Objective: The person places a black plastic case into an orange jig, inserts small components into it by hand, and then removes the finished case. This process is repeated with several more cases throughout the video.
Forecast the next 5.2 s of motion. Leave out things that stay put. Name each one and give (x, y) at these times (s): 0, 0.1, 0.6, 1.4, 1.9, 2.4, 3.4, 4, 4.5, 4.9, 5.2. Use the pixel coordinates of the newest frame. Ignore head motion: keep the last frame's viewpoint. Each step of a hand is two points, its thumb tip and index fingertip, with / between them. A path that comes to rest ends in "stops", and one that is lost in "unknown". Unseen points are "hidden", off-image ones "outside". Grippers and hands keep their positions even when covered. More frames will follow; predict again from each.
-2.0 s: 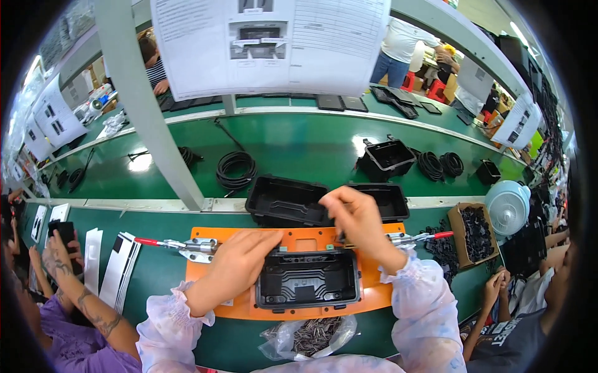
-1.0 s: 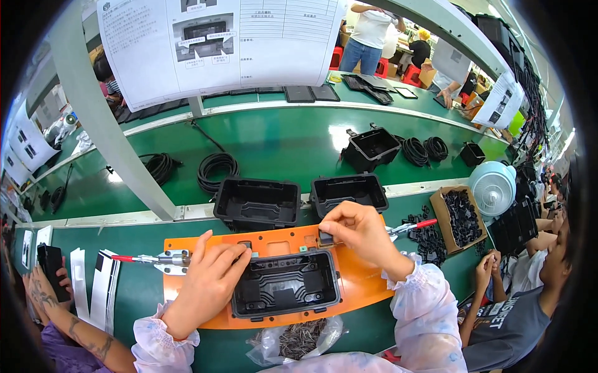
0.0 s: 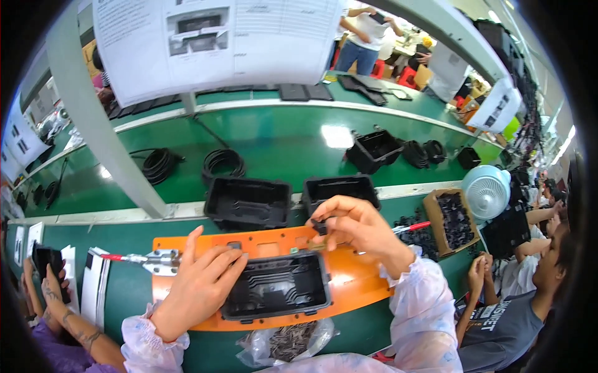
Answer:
small black plastic latch: (320, 226) (311, 231) (301, 242) (298, 241) stops
left hand: (224, 276)/(239, 263) (217, 279)/(232, 266) (229, 273)/(244, 260) (287, 273)/(298, 254) (289, 275)/(295, 256) (275, 260)/(295, 252) (278, 268)/(285, 252) (183, 247)/(197, 236) (282, 263)/(297, 246) (274, 271)/(297, 254) (272, 271)/(294, 254)
right hand: (327, 222)/(313, 214) (315, 228)/(309, 223) (299, 241)/(292, 240) (303, 233)/(297, 221) (296, 364)/(279, 355) (293, 351)/(292, 345) (269, 218)/(267, 211) (235, 269)/(217, 258) (323, 227)/(319, 213) (314, 247)/(311, 236) (321, 259)/(313, 251)

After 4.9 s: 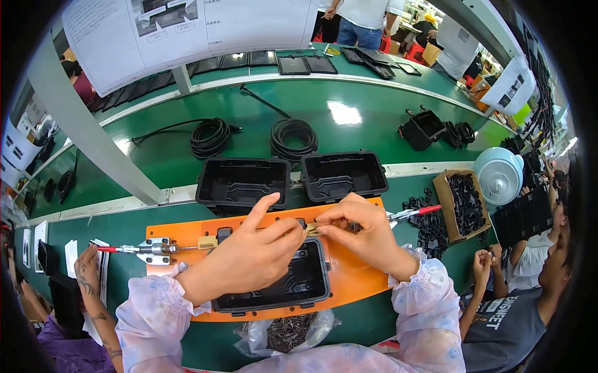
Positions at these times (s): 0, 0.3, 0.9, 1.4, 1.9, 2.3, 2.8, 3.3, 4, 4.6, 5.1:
black plastic case: (272, 275) (272, 275) (272, 275) (272, 275) (272, 275) (272, 275) (272, 275) (272, 275) (272, 274) (328, 150) (225, 139)
black plastic case: (243, 184) (243, 184) (243, 184) (243, 184) (243, 184) (243, 184) (243, 184) (243, 184) (247, 183) (123, 171) (240, 274)
red-handled toggle clamp lever: (430, 208) (430, 208) (435, 207) (411, 212) (368, 218) (368, 218) (368, 218) (418, 205) (429, 210) stops
red-handled toggle clamp lever: (107, 249) (107, 249) (107, 249) (107, 249) (107, 249) (95, 241) (100, 242) (105, 243) (107, 250) stops
left hand: (278, 256)/(303, 238) (275, 256)/(299, 238) (291, 262)/(306, 239) (298, 259)/(310, 238) (88, 229)/(75, 224) (79, 223)/(75, 205) (183, 243)/(186, 223) (87, 226)/(88, 206) (234, 211)/(244, 192) (125, 217)/(123, 210) (218, 318)/(233, 302)
right hand: (321, 231)/(319, 219) (328, 245)/(320, 236) (451, 190)/(442, 184) (344, 229)/(350, 208) (257, 269)/(232, 245) (256, 264)/(232, 245) (248, 266)/(226, 247) (423, 176)/(426, 166) (283, 318)/(271, 297) (349, 173)/(353, 160) (234, 149)/(232, 141)

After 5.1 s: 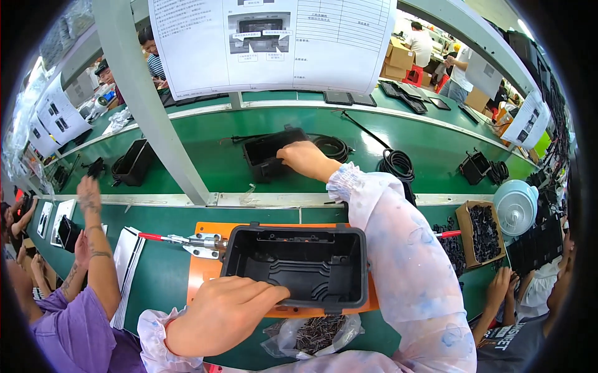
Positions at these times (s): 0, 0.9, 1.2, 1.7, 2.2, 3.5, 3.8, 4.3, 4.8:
black plastic case: (274, 155) (328, 156) stops
black plastic case: (294, 266) (318, 271) (310, 273) stops
small black plastic latch: hidden hidden hidden (427, 305) hidden hidden (361, 212) (355, 229) (346, 236)
left hand: (260, 308)/(279, 293) (289, 310)/(301, 298) (286, 322)/(296, 290) (286, 322)/(294, 289) (263, 261)/(266, 243) (261, 260)/(275, 241) (261, 261)/(283, 247) (256, 260)/(278, 246) (297, 262)/(324, 245)
right hand: (281, 165)/(279, 158) (445, 259)/(446, 256) (423, 288)/(426, 282) (417, 309)/(428, 302) (438, 251)/(437, 239) (334, 223)/(322, 219) (360, 217)/(351, 214) (362, 233)/(347, 224) (342, 232)/(326, 222)

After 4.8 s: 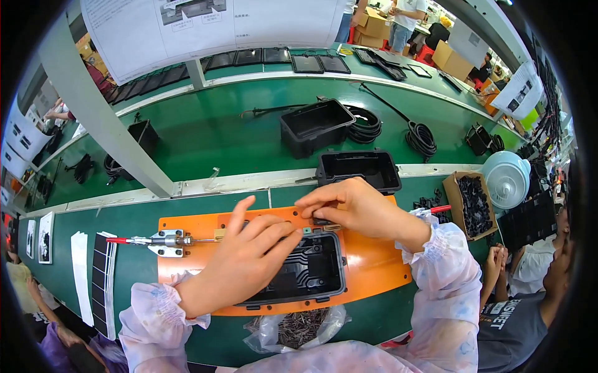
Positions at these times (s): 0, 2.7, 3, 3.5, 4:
left hand: (269, 252)/(296, 232) (189, 212)/(204, 192) (209, 222)/(223, 206) (288, 242)/(307, 229) (301, 254)/(318, 233)
right hand: (317, 214)/(297, 205) (234, 240)/(229, 233) (327, 218)/(324, 210) (344, 232)/(337, 219) (456, 191)/(454, 194)

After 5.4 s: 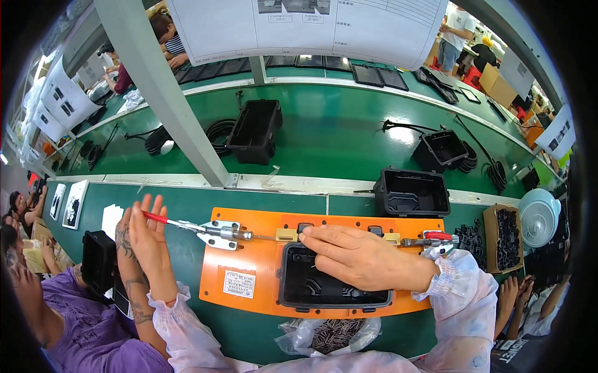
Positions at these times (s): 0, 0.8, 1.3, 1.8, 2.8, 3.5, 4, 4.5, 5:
black plastic case: (336, 276) (336, 276) (336, 276) (336, 276) (336, 276) (334, 273) (350, 261) (361, 120) (338, 130)
black plastic case: (255, 131) (255, 131) (255, 131) (255, 131) (268, 112) (265, 173) (259, 183) (324, 249) (346, 268)
red-handled toggle clamp lever: (436, 236) (465, 230) (479, 226) (479, 238) stops
left hand: (132, 209)/(137, 197) (239, 227)/(259, 200) (152, 190)/(153, 162) (224, 167)/(220, 144) (238, 138)/(240, 124) (224, 225)/(230, 206) (214, 240)/(216, 220) (261, 301)/(281, 288) (280, 315)/(302, 305)
right hand: (329, 271)/(322, 258) (393, 240)/(401, 230) (504, 191)/(491, 199) (399, 285)/(398, 279) (328, 322)/(324, 306) (340, 321)/(329, 304) (359, 318)/(354, 305) (363, 122)/(359, 117) (337, 146)/(336, 142)

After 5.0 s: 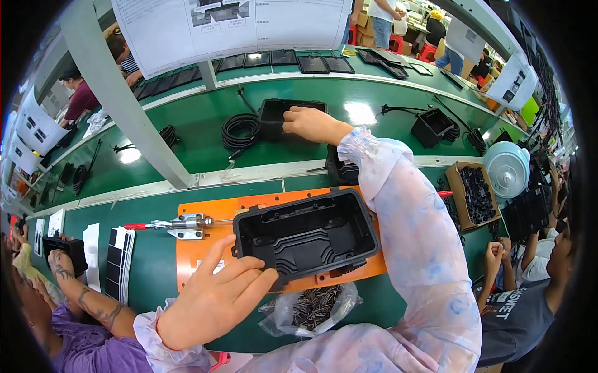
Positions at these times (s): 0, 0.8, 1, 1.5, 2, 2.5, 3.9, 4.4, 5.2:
black plastic case: (292, 119) (312, 119) stops
small black plastic latch: hidden hidden hidden hidden hidden hidden (285, 205) (263, 208) (264, 208)
small black plastic latch: hidden hidden hidden hidden hidden hidden (308, 194) (275, 192) (309, 172)
left hand: (253, 291)/(271, 277) (257, 295)/(273, 267) (261, 295)/(273, 267) (242, 256)/(248, 232) (219, 229)/(226, 212) (224, 222)/(228, 211) (301, 338)/(317, 324) (312, 323)/(312, 317) (245, 228)/(248, 217)
right hand: (290, 133)/(289, 130) (365, 205)/(362, 197) (366, 224)/(356, 201) (344, 299)/(326, 281) (362, 310)/(354, 301) (427, 251)/(430, 247) (287, 207)/(284, 198) (261, 210)/(256, 202) (282, 183)/(280, 174)

